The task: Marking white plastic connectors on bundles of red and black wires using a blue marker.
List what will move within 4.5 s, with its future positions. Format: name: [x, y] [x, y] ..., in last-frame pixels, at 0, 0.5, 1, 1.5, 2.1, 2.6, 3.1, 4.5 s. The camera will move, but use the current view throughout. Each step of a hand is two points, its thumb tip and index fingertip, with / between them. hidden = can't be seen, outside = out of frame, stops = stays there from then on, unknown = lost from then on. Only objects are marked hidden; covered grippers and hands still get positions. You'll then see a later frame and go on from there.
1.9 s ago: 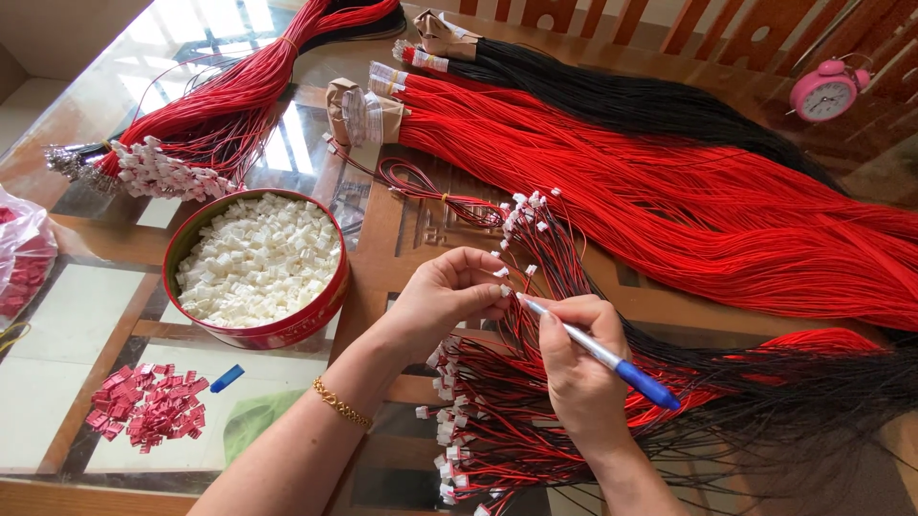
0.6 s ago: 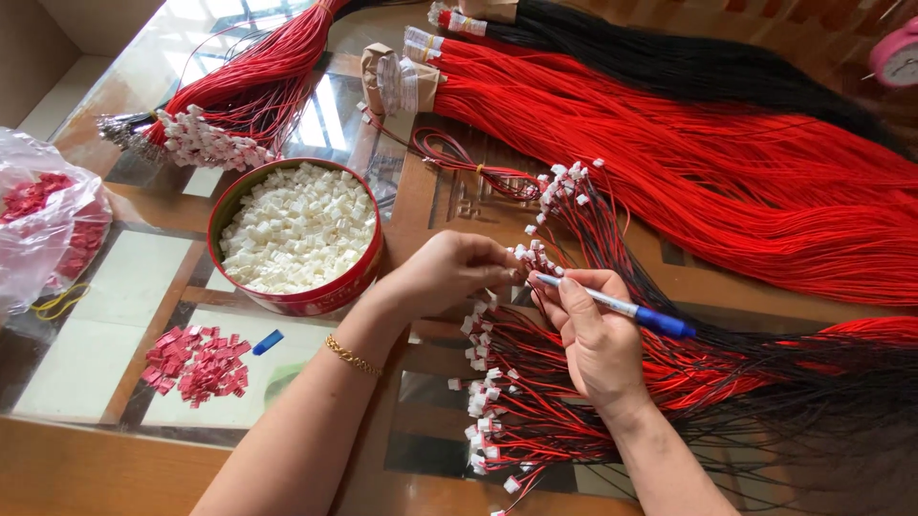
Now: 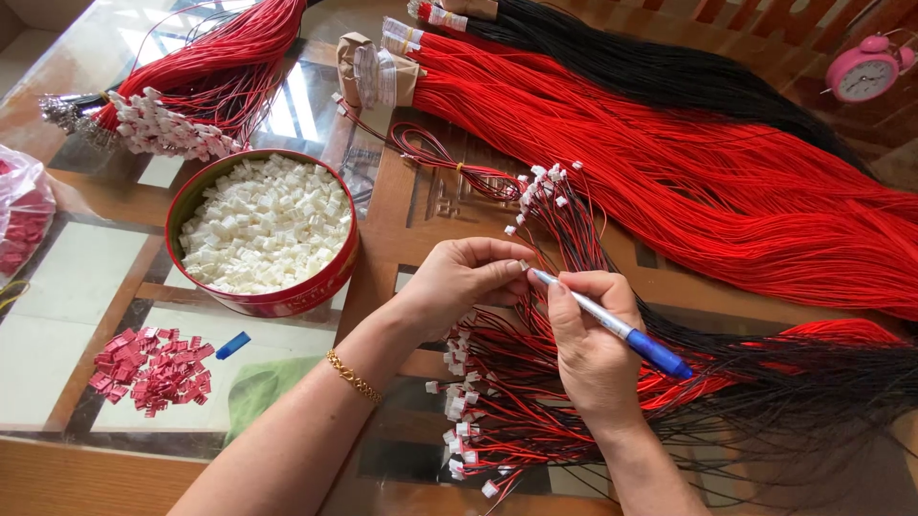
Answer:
blue and white marker: [612, 322] [614, 323] [614, 324] [580, 319] [586, 306] [590, 305] [586, 303] [610, 323]
bunch of red and black wires with white connectors: [531, 284] [535, 288] [535, 290] [521, 270] [520, 258] [522, 257] [519, 257] [530, 284]
left hand: [516, 268]/[524, 255] [520, 272]/[526, 258] [520, 272]/[527, 258] [511, 261]/[511, 245] [483, 314]/[478, 309] [463, 319]/[467, 313] [469, 295]/[480, 301] [523, 275]/[525, 256]
right hand: [552, 286]/[559, 284] [553, 290]/[562, 291] [554, 289]/[560, 291] [521, 298]/[528, 295] [532, 284]/[537, 279] [540, 281]/[543, 279] [537, 282]/[541, 280] [555, 288]/[564, 291]

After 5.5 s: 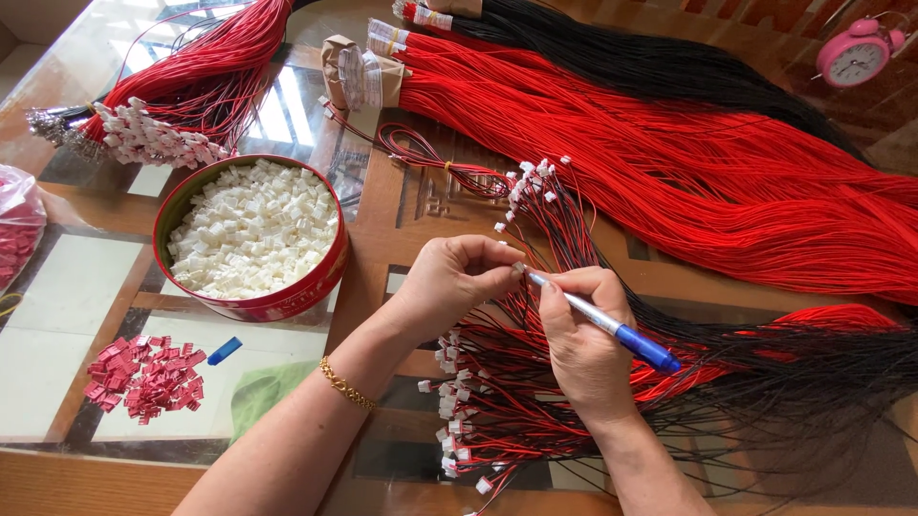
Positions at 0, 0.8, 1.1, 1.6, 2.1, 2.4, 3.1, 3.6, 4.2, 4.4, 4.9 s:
blue and white marker: [602, 320] [584, 300] [585, 303] [581, 298] [623, 252] [614, 253] [608, 254] [608, 255] [606, 258] [602, 259] [597, 280]
bunch of red and black wires with white connectors: [524, 284] [507, 257] [507, 258] [516, 251] [565, 215] [552, 212] [547, 210] [547, 210] [547, 210] [547, 210] hidden
left hand: [518, 279]/[517, 257] [460, 280]/[460, 274] [477, 267]/[483, 261] [480, 279]/[474, 276] [469, 320]/[468, 304] [467, 284]/[466, 283] [472, 289]/[478, 283] [468, 313]/[457, 316] [459, 280]/[464, 275] [460, 275]/[462, 278] [501, 235]/[504, 230]
right hand: [547, 288]/[553, 292] [529, 277]/[533, 275] [535, 282]/[540, 279] [528, 271]/[532, 269] [578, 226]/[586, 225] [575, 227]/[581, 226] [568, 228]/[571, 227] [565, 229]/[571, 228] [560, 233]/[564, 232] [561, 233]/[565, 233] [547, 252]/[552, 253]

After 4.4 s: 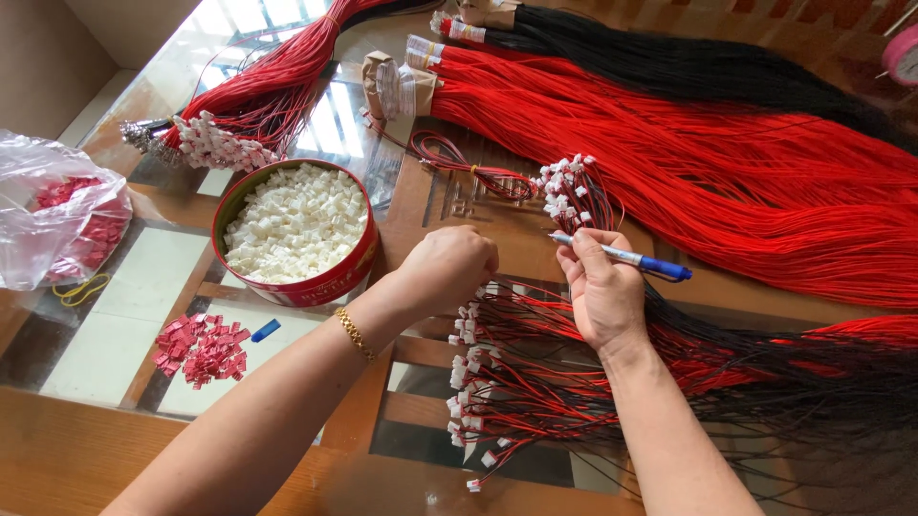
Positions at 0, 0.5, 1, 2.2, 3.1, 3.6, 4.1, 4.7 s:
blue and white marker: [621, 255] [609, 271] [603, 278] [599, 279] [598, 279] [589, 285] [604, 266] [595, 283]
left hand: [483, 272]/[486, 274] [520, 233]/[525, 229] [519, 233]/[527, 226] [522, 247]/[531, 226] [523, 246]/[532, 225] [519, 239]/[529, 216] [475, 277]/[488, 277] [514, 237]/[521, 226]
right hand: [579, 230]/[584, 231] [560, 244]/[567, 246] [557, 250]/[564, 251] [549, 252]/[556, 254] [550, 251]/[556, 254] [528, 255]/[531, 260] [551, 249]/[559, 248] [539, 253]/[546, 256]

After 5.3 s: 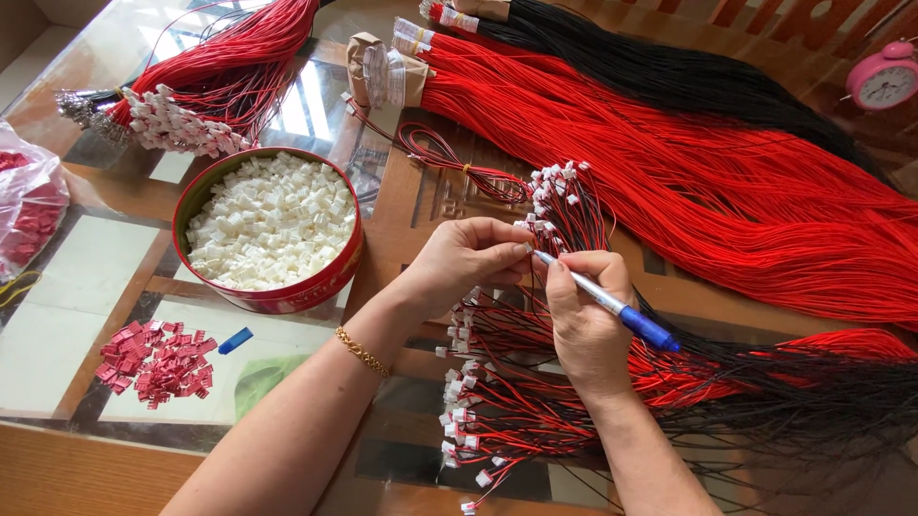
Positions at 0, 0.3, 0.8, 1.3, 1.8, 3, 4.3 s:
left hand: [523, 250]/[526, 237] [524, 252]/[528, 239] [524, 253]/[525, 240] [517, 247]/[520, 234] [479, 287]/[485, 280] [516, 254]/[520, 243] [520, 265]/[524, 247]

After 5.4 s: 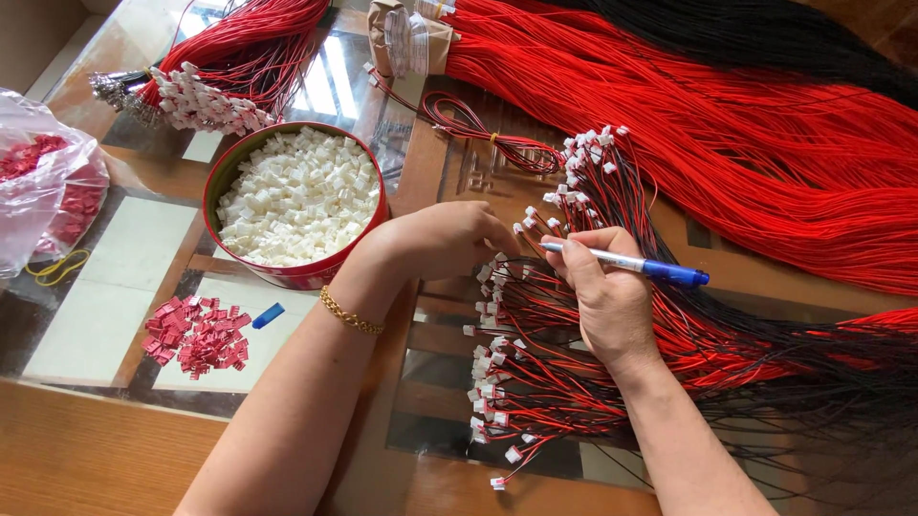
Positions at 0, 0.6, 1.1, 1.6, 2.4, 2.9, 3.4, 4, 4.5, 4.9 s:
blue and white marker: [625, 262] [642, 258] [638, 276] [637, 271] [634, 273] [642, 282] [622, 258] [628, 259] [626, 260] [633, 261]
bunch of red and black wires with white connectors: [534, 229] [542, 231] [550, 230] [549, 228] [553, 231] [550, 227] [537, 225] [541, 224] [535, 223] [544, 225]
left hand: [493, 260]/[511, 260] [525, 240]/[536, 217] [543, 228]/[548, 195] [544, 227]/[551, 204] [545, 233]/[547, 214] [539, 224]/[541, 208] [497, 250]/[503, 237] [512, 225]/[522, 222] [497, 250]/[505, 247] [522, 232]/[528, 223]
right hand: [566, 240]/[573, 238] [598, 228]/[600, 226] [577, 237]/[580, 240] [582, 236]/[587, 238] [581, 239]/[586, 242] [586, 234]/[589, 241] [566, 235]/[572, 233] [574, 233]/[577, 231] [572, 234]/[578, 234] [582, 233]/[587, 233]

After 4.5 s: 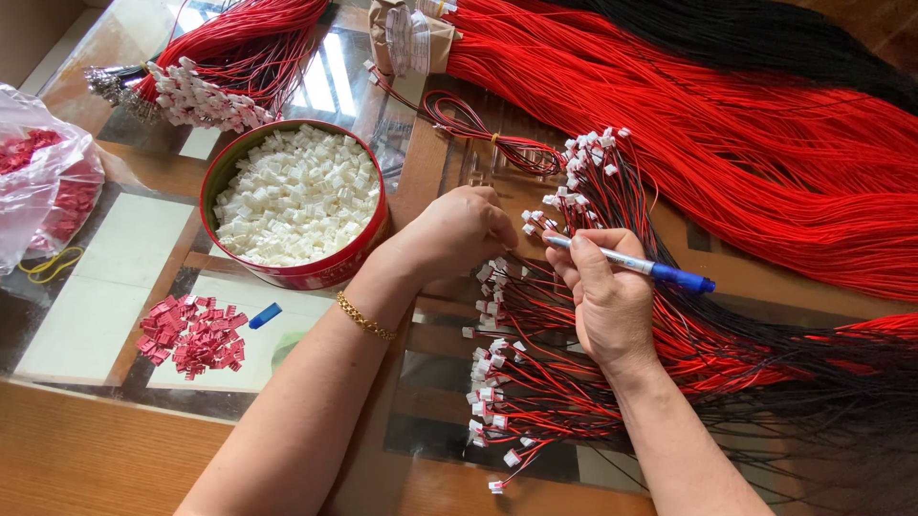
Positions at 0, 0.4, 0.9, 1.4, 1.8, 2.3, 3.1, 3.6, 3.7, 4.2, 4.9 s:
blue and white marker: [630, 262] [637, 264] [632, 267] [622, 259] [635, 262] [635, 272] [628, 274] [630, 276] [637, 281] [622, 261] [636, 260]
left hand: [500, 251]/[509, 248] [526, 234]/[532, 225] [533, 226]/[541, 217] [495, 263]/[511, 249] [514, 249]/[523, 244] [538, 223]/[539, 218] [544, 228]/[543, 222] [543, 228]/[543, 221] [541, 226]/[542, 219] [502, 232]/[505, 222] [528, 252]/[533, 251]

